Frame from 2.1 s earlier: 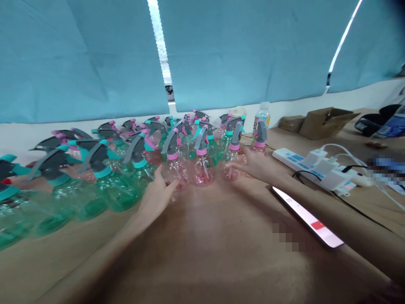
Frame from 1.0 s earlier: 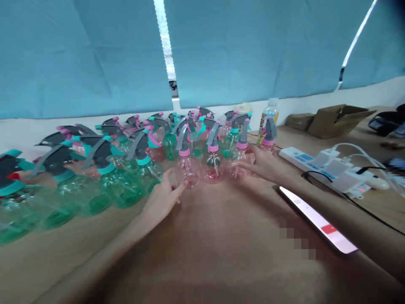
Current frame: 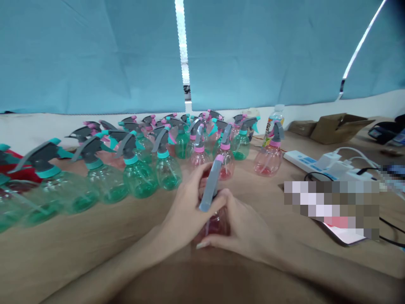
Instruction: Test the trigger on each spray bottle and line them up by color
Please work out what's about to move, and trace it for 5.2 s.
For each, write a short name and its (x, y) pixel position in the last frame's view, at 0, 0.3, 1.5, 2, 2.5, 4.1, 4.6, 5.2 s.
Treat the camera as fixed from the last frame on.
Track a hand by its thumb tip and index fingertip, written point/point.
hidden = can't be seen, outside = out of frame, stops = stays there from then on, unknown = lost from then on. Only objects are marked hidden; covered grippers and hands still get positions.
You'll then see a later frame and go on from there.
pink spray bottle with grey trigger head: (214, 209) (197, 211) (194, 203) (195, 202) hidden hidden (197, 204) (195, 204)
left hand: (224, 191)/(219, 166) (202, 188)/(205, 182) (200, 183)/(207, 172) (203, 181)/(209, 168) unknown
right hand: (199, 244)/(207, 203) (192, 251)/(193, 197) (225, 181)/(235, 161) (222, 180)/(226, 164) (228, 187)/(232, 168) (229, 192)/(233, 178) stops

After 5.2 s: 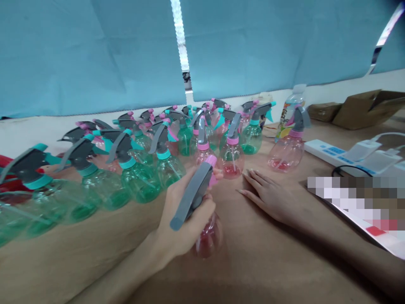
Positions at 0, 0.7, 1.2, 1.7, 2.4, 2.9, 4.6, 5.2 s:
pink spray bottle with grey trigger head: (204, 220) (204, 217) (203, 217) (204, 216) (204, 214) stops
left hand: (208, 200)/(217, 189) (212, 194)/(221, 172) (211, 193)/(221, 175) unknown

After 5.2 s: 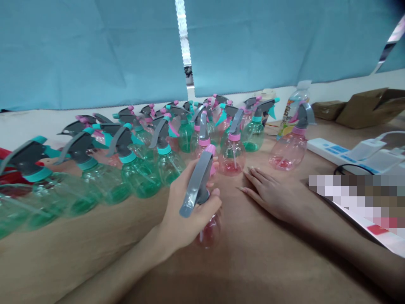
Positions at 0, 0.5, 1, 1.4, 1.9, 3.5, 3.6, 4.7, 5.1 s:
pink spray bottle with grey trigger head: (206, 209) (210, 205) (213, 201) (249, 189) (271, 160) (262, 147) stops
pink spray bottle with grey trigger head: (292, 144) (292, 144) (292, 144) (292, 144) (292, 144) (295, 141) (308, 140) (200, 229) (198, 236)
right hand: (242, 190)/(243, 173) (241, 189)/(244, 173) (262, 226)/(251, 194) (267, 215)/(260, 173) (270, 172)/(270, 155) (292, 129)/(290, 130) (304, 129)/(301, 128) (215, 262)/(205, 199) (230, 239)/(221, 196)

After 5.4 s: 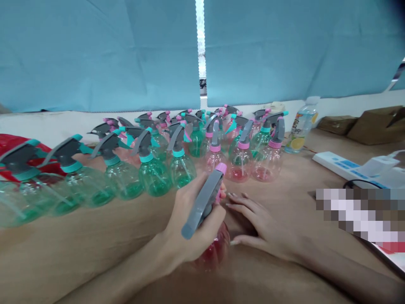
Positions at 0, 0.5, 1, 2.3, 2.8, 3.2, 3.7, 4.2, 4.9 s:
pink spray bottle with grey trigger head: (209, 230) (214, 224) (216, 224) (212, 225) (212, 221) (213, 221) (213, 221) (213, 220) hidden
left hand: (216, 205)/(225, 199) (218, 201)/(227, 187) (222, 200)/(231, 181) (218, 207)/(233, 205) (217, 202)/(225, 194) (216, 200)/(222, 197) (216, 199)/(222, 197) (216, 198)/(227, 190) unknown
right hand: (234, 244)/(227, 205) (236, 234)/(229, 205) stops

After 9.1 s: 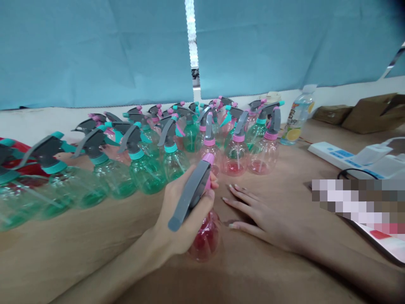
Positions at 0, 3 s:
pink spray bottle with grey trigger head: (201, 220) (295, 141)
left hand: (211, 191)/(216, 187) (236, 193)/(236, 185)
right hand: (232, 228)/(224, 200) (299, 158)/(308, 134)

